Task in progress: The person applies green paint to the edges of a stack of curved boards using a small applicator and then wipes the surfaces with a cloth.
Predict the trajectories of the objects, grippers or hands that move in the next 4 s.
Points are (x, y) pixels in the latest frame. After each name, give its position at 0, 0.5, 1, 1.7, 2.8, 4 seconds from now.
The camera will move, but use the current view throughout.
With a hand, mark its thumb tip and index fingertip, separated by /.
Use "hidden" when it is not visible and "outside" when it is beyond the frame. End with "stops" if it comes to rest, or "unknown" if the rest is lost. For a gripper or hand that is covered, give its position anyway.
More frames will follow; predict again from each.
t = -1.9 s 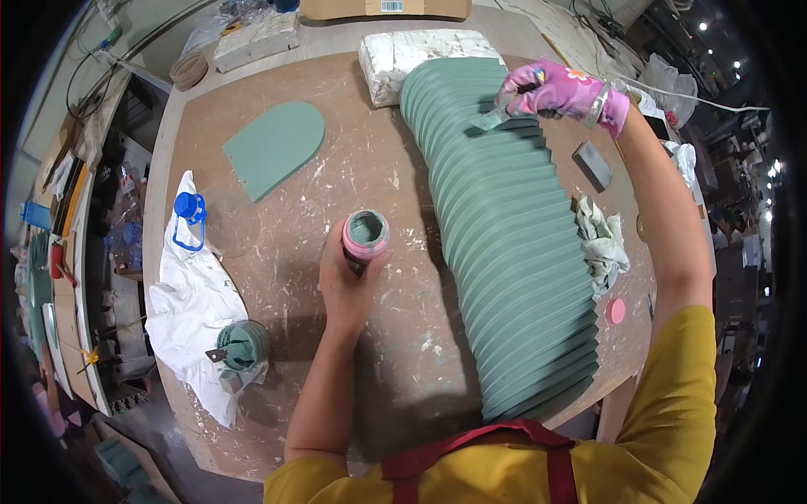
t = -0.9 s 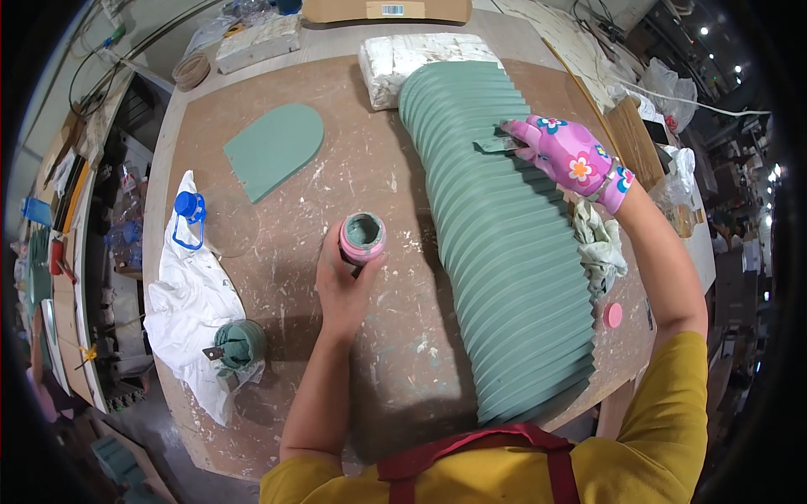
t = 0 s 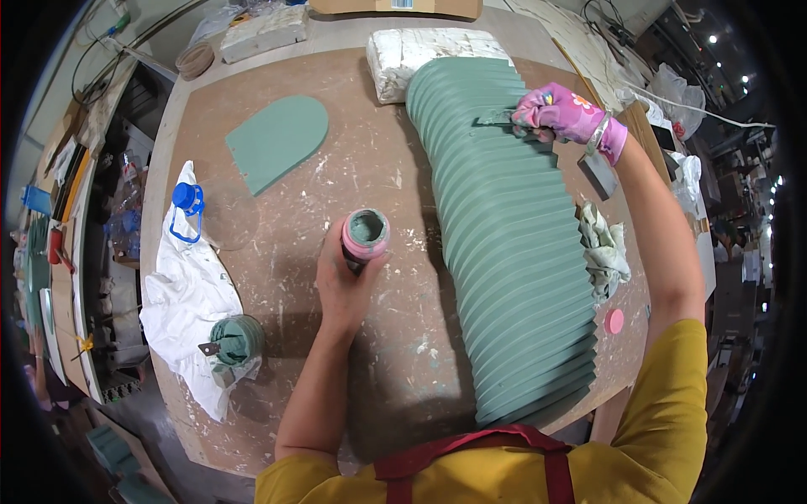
small paint-covered applicator blade: (497, 118) (488, 122) (494, 123) (492, 127) (492, 126) (544, 126)
right hand: (518, 116)/(520, 124) (504, 123)/(519, 132) (515, 121)/(522, 130) (512, 120)/(522, 132) (510, 122)/(518, 131) (566, 131)/(559, 148)

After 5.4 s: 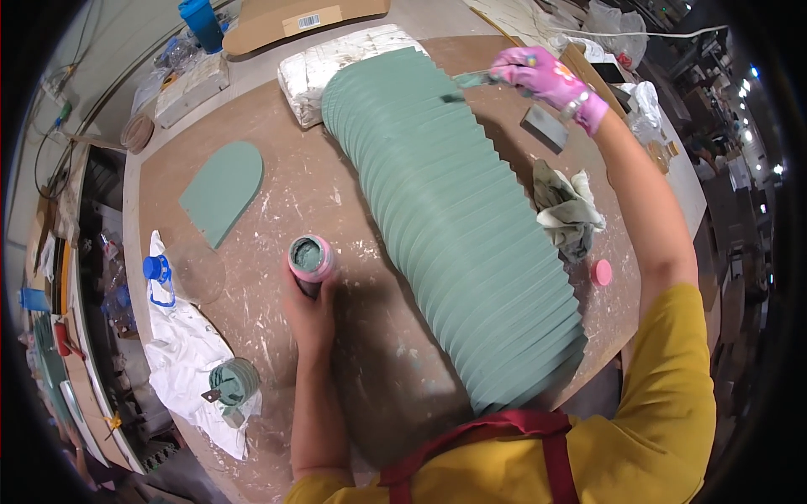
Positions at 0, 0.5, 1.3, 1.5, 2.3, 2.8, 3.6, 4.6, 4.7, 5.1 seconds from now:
small pink jar of green paint: (310, 263) (338, 286) (465, 427) (474, 426) (418, 424) (475, 446) (466, 448) (431, 455) (415, 451) (416, 411)
small paint-covered applicator blade: (478, 79) (573, 257) (507, 428) (526, 434) (552, 413) (529, 451) (557, 404) (515, 399) (498, 414) (517, 410)
left hand: (332, 273)/(295, 248) (363, 303)/(316, 267) (463, 425)/(443, 421) (474, 422)/(455, 421) (431, 420)/(395, 417) (468, 431)/(461, 451) (486, 461)/(443, 412) (443, 436)/(410, 455) (432, 434)/(394, 451) (439, 413)/(389, 406)
right hand: (499, 85)/(489, 82) (596, 273)/(583, 259) (540, 424)/(520, 430) (553, 432)/(537, 429) (581, 409)/(572, 403) (559, 450)/(542, 436) (583, 411)/(562, 400) (549, 405)/(522, 391) (534, 417)/(510, 406) (551, 411)/(540, 402)

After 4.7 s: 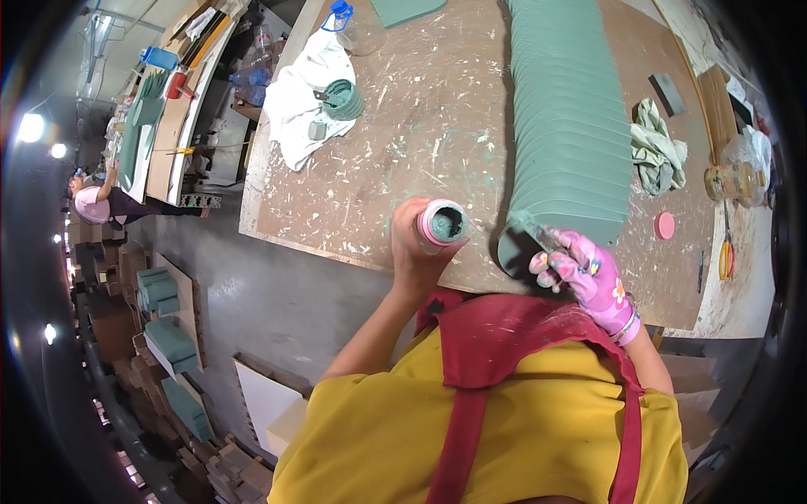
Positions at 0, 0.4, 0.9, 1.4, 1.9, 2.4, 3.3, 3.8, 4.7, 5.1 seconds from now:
small pink jar of green paint: (441, 224) (466, 201) (474, 151) (698, 172) (691, 182) (699, 181) (700, 190) (697, 188) (706, 146) (706, 146)
round pink jar lid: (664, 226) (664, 226) (664, 226) (664, 226) (664, 226) (665, 231) (709, 183) (700, 182) (718, 143) (718, 143)
small paint-covered applicator blade: (531, 229) (548, 229) (711, 244) (697, 237) (718, 236) (713, 228) (710, 233) (714, 230) stops
left hand: (461, 238)/(428, 206) (479, 227)/(449, 184) (483, 179)/(448, 124) (697, 194)/(695, 150) (689, 199)/(690, 171) (655, 236)/(675, 218) (705, 190)/(714, 175) (696, 195)/(707, 176) (739, 276)/(748, 275) (617, 299)/(639, 241)
right hand: (558, 255)/(543, 237) (576, 251)/(569, 245) (710, 267)/(706, 259) (696, 257)/(695, 239) (700, 252)/(705, 239) (697, 249)/(702, 235) (701, 262)/(700, 248) (703, 253)/(705, 239) (683, 241)/(690, 220) (649, 156)/(650, 138)

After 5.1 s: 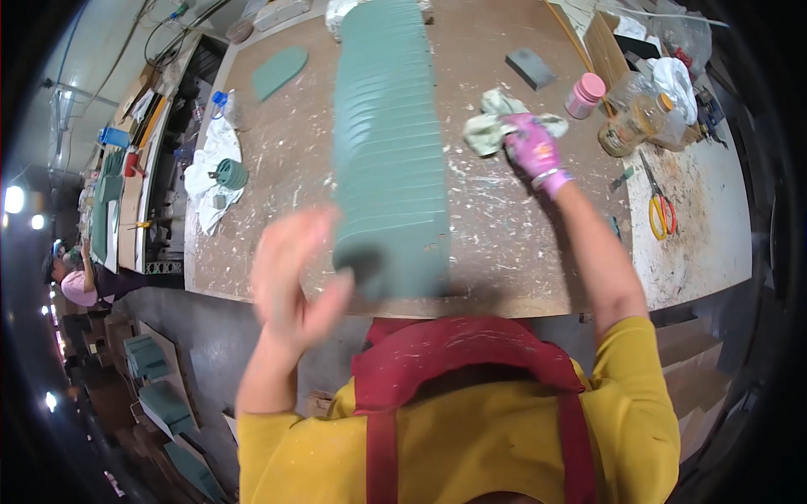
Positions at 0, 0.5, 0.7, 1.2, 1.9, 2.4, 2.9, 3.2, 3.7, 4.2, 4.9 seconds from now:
crumpled pale green-stained cloth: (504, 125) (364, 193) (509, 183) (317, 176) (228, 208) (223, 259) (268, 245) (288, 153) (468, 127) (484, 167) (353, 165)
left hand: (358, 300)/(330, 244) (384, 261)/(350, 217) (387, 260)/(354, 216) (388, 258)/(359, 217) (394, 255)/(372, 216) (395, 253)/(373, 218) (394, 263)/(375, 226) (384, 262)/(359, 224) (327, 243)/(315, 225) (392, 257)/(357, 210) (393, 254)/(361, 209)
right hand: (503, 137)/(501, 117) (448, 211)/(428, 191) (549, 184)/(548, 161) (379, 186)/(371, 177) (314, 180)/(298, 170) (289, 243)/(284, 233) (318, 245)/(313, 237) (382, 143)/(381, 126) (524, 121)/(526, 109) (530, 166)/(525, 143) (422, 171)/(421, 153)

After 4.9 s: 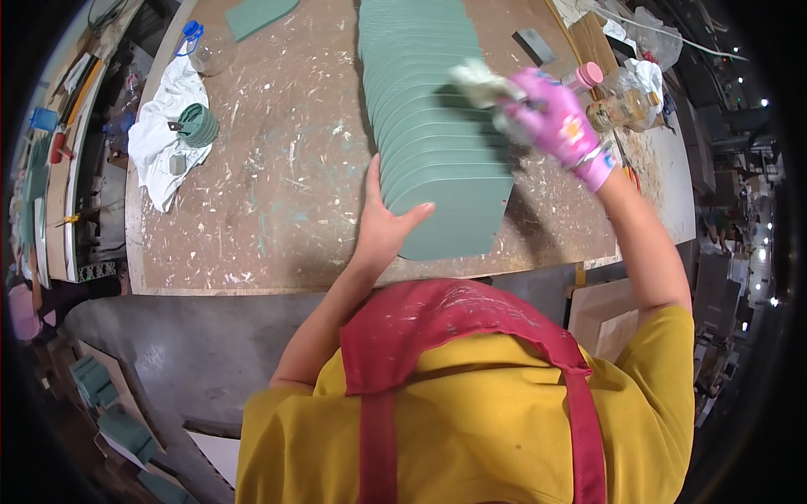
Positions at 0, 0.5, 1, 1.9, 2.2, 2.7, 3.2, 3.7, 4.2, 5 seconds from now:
crumpled pale green-stained cloth: (487, 92) (475, 143) (600, 132) (343, 157) (442, 34) (317, 56) (367, 52) (314, 97) (339, 68) outside
left hand: (426, 208)/(377, 160) (426, 206)/(375, 158) (387, 184)/(338, 142) (343, 146)/(335, 133) (444, 64)/(437, 35) (331, 62)/(324, 38) (396, 59)/(404, 40) (326, 81)/(322, 65) (346, 61)/(337, 49) (397, 15)/(402, 2)
right hand: (489, 119)/(487, 102) (499, 181)/(501, 155) (634, 132)/(620, 121) (427, 212)/(436, 136) (455, 183)/(475, 110) (483, 94)/(497, 59) (445, 71)/(458, 43) (446, 71)/(461, 41) (447, 70)/(457, 38) (426, 57)/(448, 23)

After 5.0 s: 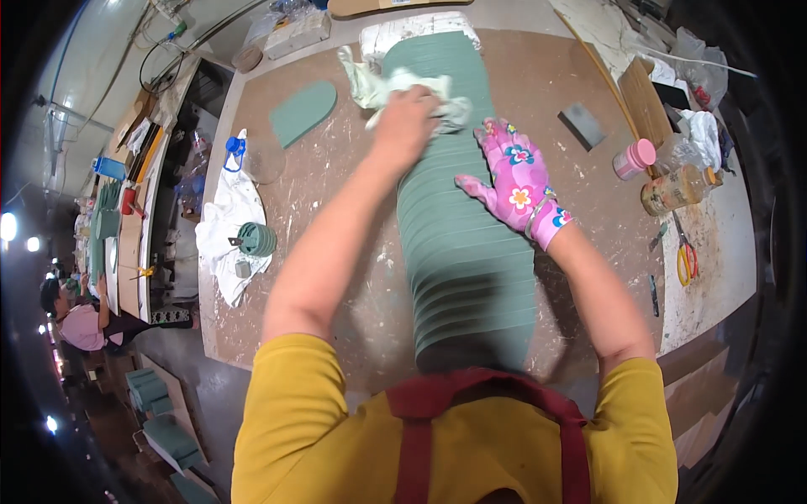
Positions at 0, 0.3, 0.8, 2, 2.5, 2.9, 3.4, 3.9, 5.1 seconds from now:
crumpled pale green-stained cloth: (403, 96) (377, 122) (413, 102) (419, 51) (350, 128) (385, 139) (373, 141) (376, 144) (400, 39)
left hand: (434, 123)/(437, 106) (376, 131)/(370, 112) (420, 115)/(421, 98) (434, 54)/(438, 39) (361, 111)/(363, 98) (382, 114)/(384, 102) (382, 129)/(377, 118) (383, 124)/(371, 109) (462, 35)/(461, 33)
right hand: (463, 180)/(485, 129) (467, 165)/(486, 119) (469, 149)/(496, 114) (475, 124)/(495, 93) (461, 125)/(481, 92) (465, 124)/(485, 91) (464, 126)/(486, 92) (465, 128)/(486, 95) (460, 130)/(480, 94)

